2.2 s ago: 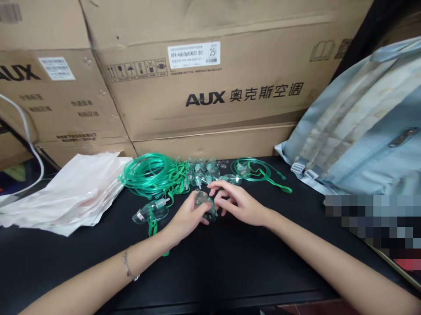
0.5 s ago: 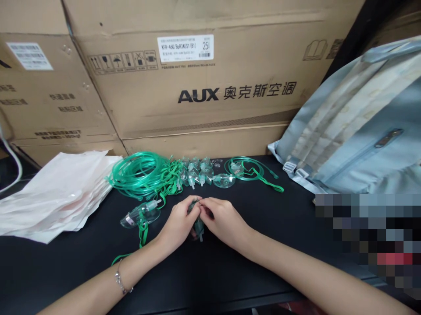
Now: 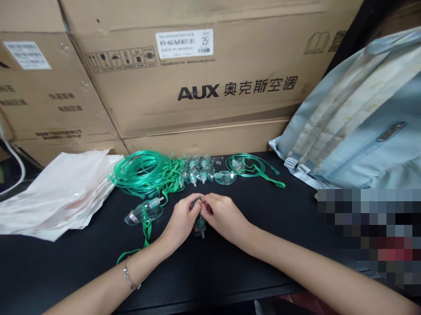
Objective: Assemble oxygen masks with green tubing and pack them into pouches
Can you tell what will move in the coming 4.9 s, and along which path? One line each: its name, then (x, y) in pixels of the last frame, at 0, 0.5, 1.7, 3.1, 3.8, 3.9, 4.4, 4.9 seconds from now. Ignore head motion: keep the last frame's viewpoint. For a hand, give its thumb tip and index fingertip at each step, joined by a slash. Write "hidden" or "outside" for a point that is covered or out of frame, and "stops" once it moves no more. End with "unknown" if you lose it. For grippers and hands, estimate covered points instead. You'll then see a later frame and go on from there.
clear oxygen mask: (199, 219) (199, 220) (201, 216) (204, 214) (202, 210) (206, 209) (226, 201) (205, 202)
small metal nose clip: hidden hidden (209, 201) (202, 199) (197, 195) (195, 196) (207, 182) (218, 169)
left hand: (202, 201)/(208, 200) (205, 200)/(209, 200) (203, 192)/(211, 199) (202, 205)/(204, 188) (194, 193)/(200, 194) (194, 196)/(200, 195) (188, 199)/(193, 205) (217, 168)/(220, 169)
right hand: (203, 206)/(202, 211) (205, 204)/(203, 209) (209, 205)/(204, 199) (201, 206)/(204, 208) (207, 201)/(204, 207) (210, 198)/(208, 204) (223, 183)/(226, 190) (221, 165)/(220, 170)

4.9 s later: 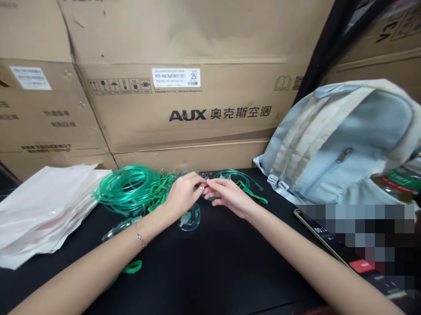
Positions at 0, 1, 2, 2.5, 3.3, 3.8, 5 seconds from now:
clear oxygen mask: (189, 218) (191, 212) (175, 211) (167, 211) hidden hidden hidden
clear oxygen mask: (120, 229) (120, 229) (120, 229) (120, 229) (166, 209) (177, 218) (173, 223)
clear oxygen mask: (209, 193) (209, 193) (190, 221) (185, 210) hidden hidden (187, 211)
green elastic strap: (132, 267) (132, 267) (132, 267) (132, 267) (184, 260) (206, 239) (205, 244)
small metal nose clip: (203, 185) (210, 172) hidden hidden hidden hidden hidden
left hand: (203, 184)/(206, 185) (192, 215)/(200, 200) (179, 215)/(172, 212) (172, 213)/(168, 208) (163, 227)/(158, 214) (181, 240)/(180, 215) (174, 237)/(179, 214)
right hand: (206, 181)/(205, 186) (204, 168)/(207, 167) (195, 220)/(191, 222) (190, 204)/(185, 204) (158, 235)/(160, 208) (189, 226)/(192, 233) (190, 233)/(192, 224)

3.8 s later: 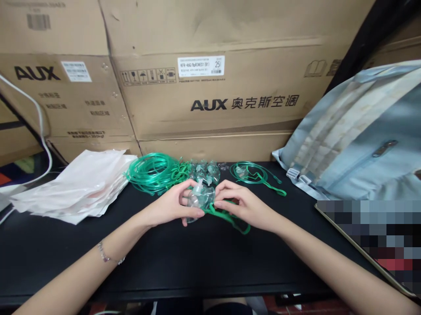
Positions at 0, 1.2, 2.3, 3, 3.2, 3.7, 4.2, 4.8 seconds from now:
clear oxygen mask: (199, 199) (195, 204) (191, 208) (161, 191) (140, 185) (130, 179) (195, 202) (191, 195)
clear oxygen mask: hidden (205, 195) (205, 195) (205, 195) (205, 195) (205, 195) (213, 192) (225, 188)
green elastic strap: (227, 218) (225, 223) (223, 215) (232, 200) (233, 200) (178, 174) hidden hidden
left hand: (206, 215)/(203, 195) (199, 212)/(201, 195) (199, 212)/(192, 209) (176, 195)/(166, 190) (155, 178)/(146, 178) (142, 173)/(134, 172) (200, 214)/(200, 195) (199, 202)/(204, 183)
right hand: (213, 204)/(215, 211) (213, 212)/(213, 205) (216, 239)/(226, 244) (238, 213)/(230, 208) (229, 190)/(222, 194) (173, 164)/(176, 160) (201, 199)/(190, 192) (223, 190)/(231, 200)

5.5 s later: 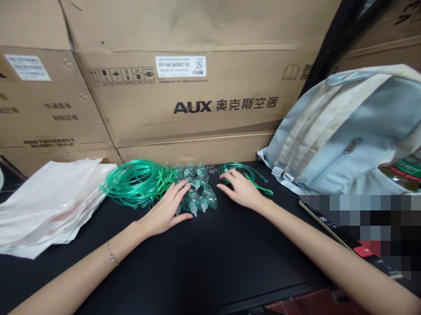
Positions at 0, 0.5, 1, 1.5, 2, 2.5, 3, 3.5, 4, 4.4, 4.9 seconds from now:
clear oxygen mask: (228, 174) (264, 181) (250, 202) (214, 222) (210, 224) (211, 224) (207, 229) (208, 237) (177, 222) (236, 139) (225, 176)
green elastic strap: (261, 188) (260, 195) (263, 218) (254, 244) (253, 259) (246, 262) (232, 288) (240, 290) (197, 283) (235, 175) (236, 184)
loose green oxygen tube: (242, 174) (253, 202) (282, 266) (272, 266) (264, 275) (261, 273) (263, 273) (264, 272) (274, 257) (269, 255) (266, 225)
left hand: (191, 212)/(193, 184) (220, 200)/(229, 180) (246, 214)/(252, 193) (209, 217)/(219, 214) (214, 232)/(213, 218) (216, 234)/(213, 217) (220, 236)/(210, 238) (217, 242)/(208, 243) (197, 228)/(188, 237) (243, 143)/(242, 144) (226, 178)/(230, 177)
right hand: (218, 186)/(218, 179) (259, 190)/(249, 175) (253, 211)/(245, 185) (224, 219)/(216, 210) (223, 225)/(209, 218) (213, 228)/(211, 221) (216, 227)/(219, 228) (221, 233)/(223, 230) (237, 209)/(237, 211) (238, 207)/(238, 208) (241, 191)/(240, 190)

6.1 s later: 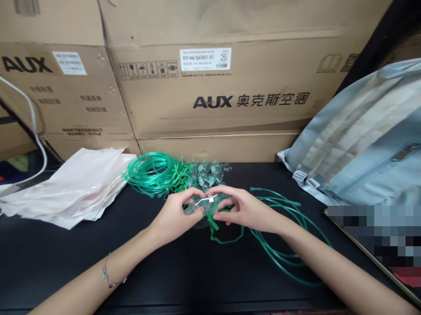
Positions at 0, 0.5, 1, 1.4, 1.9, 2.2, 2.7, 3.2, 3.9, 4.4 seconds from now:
clear oxygen mask: (205, 208) (200, 220) (199, 229) (203, 232) (209, 235) (214, 257) (207, 237) (205, 211) (195, 202) (191, 198)
green elastic strap: (221, 230) (215, 244) (214, 250) (215, 258) (207, 258) (215, 291) (200, 272) (221, 251) (197, 232) (195, 232)
small metal nose clip: (209, 200) (206, 210) (209, 215) (212, 220) (226, 232) (232, 247) (224, 229) (217, 200) (246, 160) (236, 164)
left hand: (205, 206)/(207, 198) (208, 214)/(207, 211) (206, 219)/(206, 219) (210, 223)/(208, 224) (218, 238)/(220, 233) (220, 253)/(220, 246) (213, 211)/(210, 224) (217, 225)/(212, 202) (201, 198)/(207, 191) (196, 195)/(202, 188)
right hand: (214, 213)/(207, 195) (214, 214)/(203, 208) (213, 223)/(206, 216) (215, 222)/(209, 217) (227, 230)/(229, 235) (231, 246)/(231, 248) (228, 225)/(225, 228) (219, 195)/(225, 205) (241, 162)/(242, 167) (233, 169)/(232, 166)

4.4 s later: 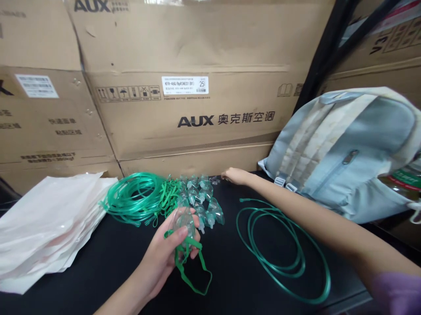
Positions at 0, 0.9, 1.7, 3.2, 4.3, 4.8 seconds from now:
clear oxygen mask: (184, 225) (184, 223) (191, 233) (178, 238) (189, 249) (186, 255)
green elastic strap: (192, 266) (192, 261) (201, 244) (218, 241) (217, 267) (245, 269)
left hand: (189, 222)/(195, 211) (188, 219)/(193, 208) (188, 214)/(194, 217) (185, 214)/(183, 229) (198, 234)/(195, 233) (195, 245)/(196, 241)
right hand: (221, 182)/(219, 179) (212, 179)/(211, 177) (198, 229)/(201, 233) (232, 189)/(232, 194) (203, 233)/(208, 235) (199, 243)/(202, 257)

